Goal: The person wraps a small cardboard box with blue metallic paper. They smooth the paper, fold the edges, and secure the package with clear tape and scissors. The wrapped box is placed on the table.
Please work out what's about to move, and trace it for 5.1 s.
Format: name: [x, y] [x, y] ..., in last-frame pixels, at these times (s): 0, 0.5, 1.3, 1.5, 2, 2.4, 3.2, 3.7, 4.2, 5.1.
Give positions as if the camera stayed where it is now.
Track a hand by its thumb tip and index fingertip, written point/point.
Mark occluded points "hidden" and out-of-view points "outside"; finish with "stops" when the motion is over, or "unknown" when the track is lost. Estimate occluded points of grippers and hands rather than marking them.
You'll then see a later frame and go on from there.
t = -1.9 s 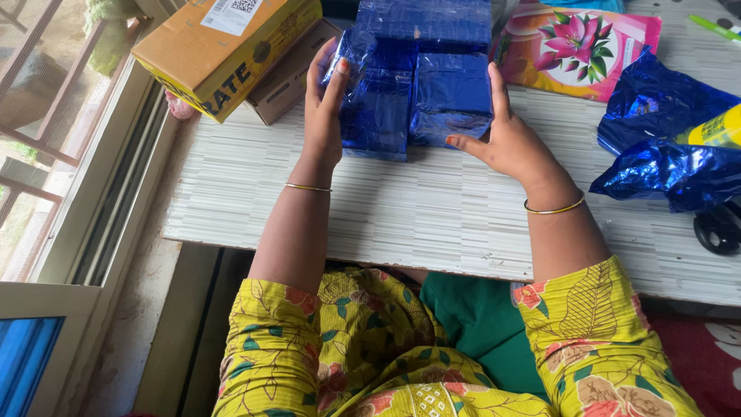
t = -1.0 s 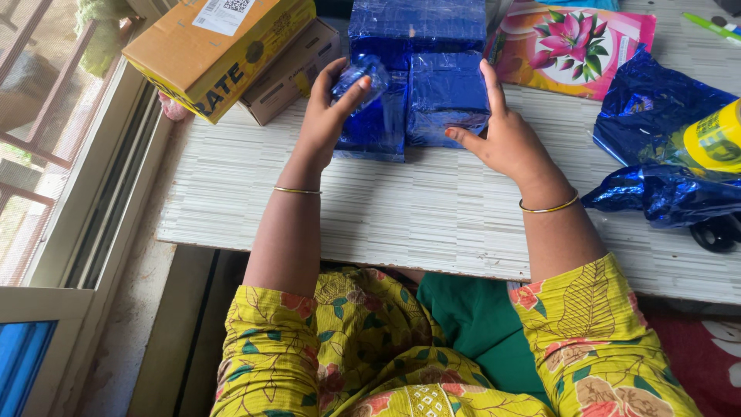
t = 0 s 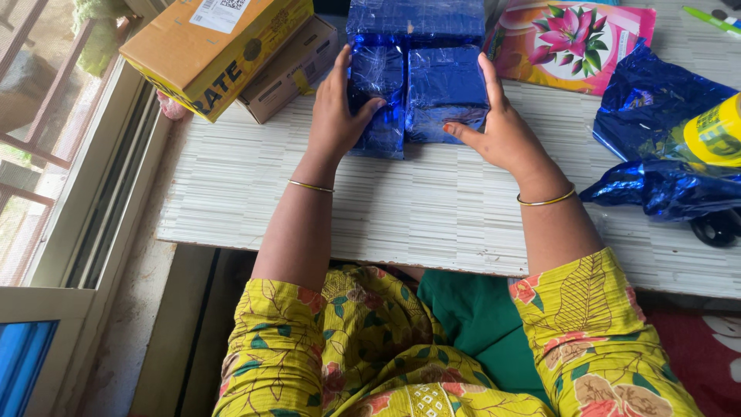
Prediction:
small blue foil-wrapped box: [376, 73] [403, 69] stops
blue metallic paper sheet: [671, 189] [671, 189] [671, 189] [671, 189] [671, 189] [671, 189] [671, 189] [671, 189] [671, 189] outside
clear tape scrap: hidden [611, 200] [611, 200] [611, 200] [611, 200] [629, 223] [643, 287] hidden hidden hidden
left hand: [382, 107]/[343, 49] [374, 144]/[326, 47] [197, 60]/[190, 70] [208, 57]/[190, 73] [390, 102]/[361, 59] [519, 243]/[521, 203] [503, 251]/[492, 203] [508, 250]/[507, 214] [561, 306]/[559, 228] [569, 289]/[590, 228]
right hand: [447, 132]/[487, 57] [439, 108]/[523, 5] [508, 58]/[541, 2] [605, 9]/outside [617, 244]/[619, 229] [599, 232]/[618, 211] [618, 273]/[618, 257] [692, 240]/[699, 230] [701, 315]/[694, 311] outside

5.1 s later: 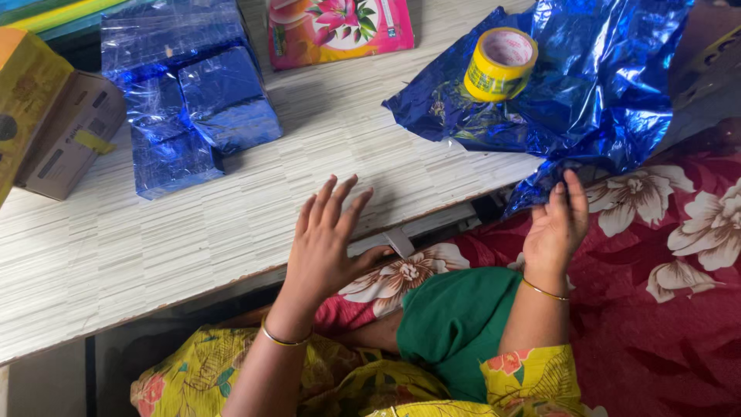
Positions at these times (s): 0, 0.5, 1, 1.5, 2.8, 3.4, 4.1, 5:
yellow tape roll: [500, 64] [527, 34] [382, 10] [366, 57] stops
blue metallic paper sheet: [452, 102] [452, 102] [429, 129] [435, 140] [310, 243] [320, 243] [232, 290] [213, 219]
blue metallic paper sheet: [596, 93] [650, 82] [656, 90] [601, 101] [333, 170] [335, 173] [294, 247] [542, 234]
left hand: [387, 243]/[370, 185] [515, 68]/[540, 21] [365, 12]/outside [426, 139]/[403, 89] [221, 269]/[234, 260] [216, 268]/[232, 247] [394, 258]/[301, 199] [116, 286]/[137, 232]
right hand: [561, 185]/[570, 168] [567, 178]/[568, 167] [595, 197]/[606, 174] [595, 187]/[601, 163] [427, 167]/[425, 137] [424, 122]/[429, 123] [404, 237]/[391, 228] [565, 143]/[559, 135]

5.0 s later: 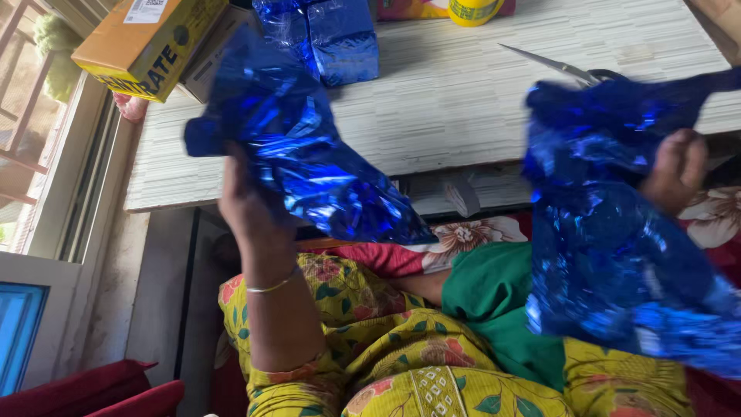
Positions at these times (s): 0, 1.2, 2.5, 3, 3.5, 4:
blue metallic paper sheet: [295, 151] [323, 129] [331, 124] [328, 117] [351, 141] [369, 153]
blue metallic paper sheet: [619, 214] [625, 43] [525, 49] stops
left hand: [230, 145]/[253, 111] [284, 154]/[265, 116] [382, 192]/[370, 136] [334, 163]/[293, 117] [413, 228]/[409, 180] [375, 216]/[386, 182]
right hand: [678, 134]/[672, 127] [628, 126]/[656, 100] [490, 181]/[495, 164] [522, 173]/[509, 197] [474, 206]/[488, 177] [477, 182]/[474, 170]

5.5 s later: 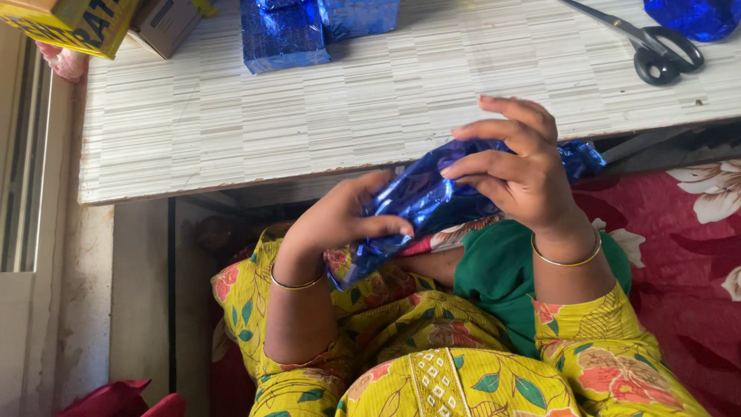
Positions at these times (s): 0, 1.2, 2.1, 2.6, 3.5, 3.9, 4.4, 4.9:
blue metallic paper sheet: [440, 191] [421, 233] [433, 256] [437, 254] [431, 237] [422, 264] [404, 284] [398, 302]
left hand: [407, 233]/[412, 200] [408, 200]/[398, 165] [417, 225]/[416, 212] [430, 240]/[432, 214] [385, 226]/[336, 161] [399, 218]/[392, 212] [388, 209]/[383, 189] [350, 230]/[345, 206]
right hand: [451, 180]/[449, 167] [455, 187]/[453, 184] [453, 232]/[456, 219] [462, 196]/[469, 188] [454, 179]/[470, 170] [481, 187]/[448, 160] [409, 246]/[394, 214] [426, 205]/[425, 198]

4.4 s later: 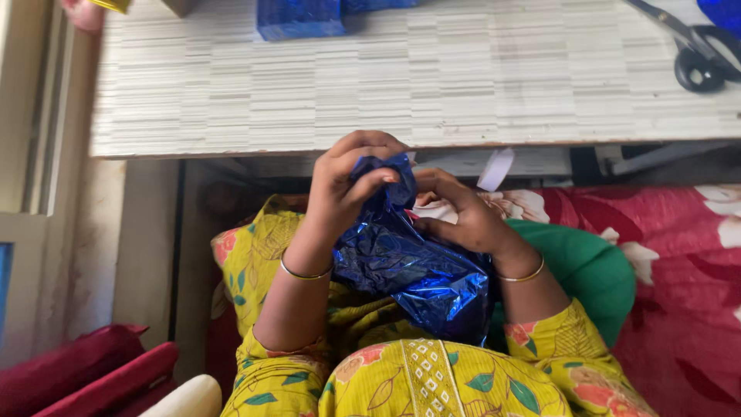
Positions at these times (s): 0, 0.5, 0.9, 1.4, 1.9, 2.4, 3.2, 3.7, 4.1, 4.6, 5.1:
blue metallic paper sheet: [408, 257] [398, 275] [395, 265] [353, 208] [348, 182] [320, 152] [326, 154] [312, 143] [314, 137] [307, 144] [281, 146]
left hand: [403, 177]/[400, 158] [361, 193]/[360, 169] [331, 170]/[336, 177] [306, 88]/[270, 40] [331, 132]/[316, 89] [271, 151]/[280, 80] [292, 130]/[241, 70] [288, 130]/[251, 71] [286, 129]/[249, 68] [290, 127]/[271, 49] [264, 117]/[257, 40]
right hand: [418, 223]/[408, 189] [442, 184]/[442, 178] [426, 186]/[422, 184] [356, 140]/[367, 125] [369, 80]/[387, 77] [374, 89]/[395, 95] [417, 67]/[430, 61] outside/[370, 17] [384, 3]/[388, 6] [375, 60]/[357, 52] [403, 176]/[367, 124]

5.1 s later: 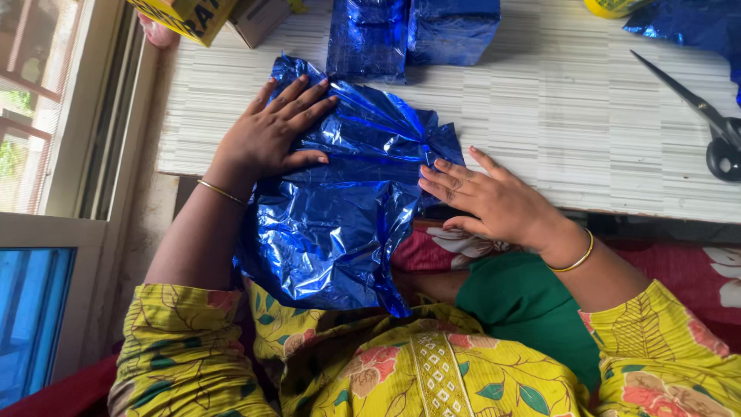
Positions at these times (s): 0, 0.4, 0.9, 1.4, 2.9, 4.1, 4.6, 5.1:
blue metallic paper sheet: [342, 191] [343, 193] [347, 189] [349, 182] [407, 191] [411, 203] [408, 205] [411, 220]
left hand: [329, 163]/[332, 95] [327, 164]/[331, 98] [330, 165]/[335, 104] [329, 161]/[330, 100] [446, 135]/[434, 127] [405, 102]/[410, 126] [428, 118]/[434, 113] [423, 130]/[409, 112]
right hand: [448, 230]/[423, 182] [472, 205]/[451, 190] [443, 169]/[437, 128] [447, 166]/[442, 128] [460, 133]/[463, 123] [456, 156]/[455, 153] [485, 121]/[492, 104] [506, 122]/[502, 91]

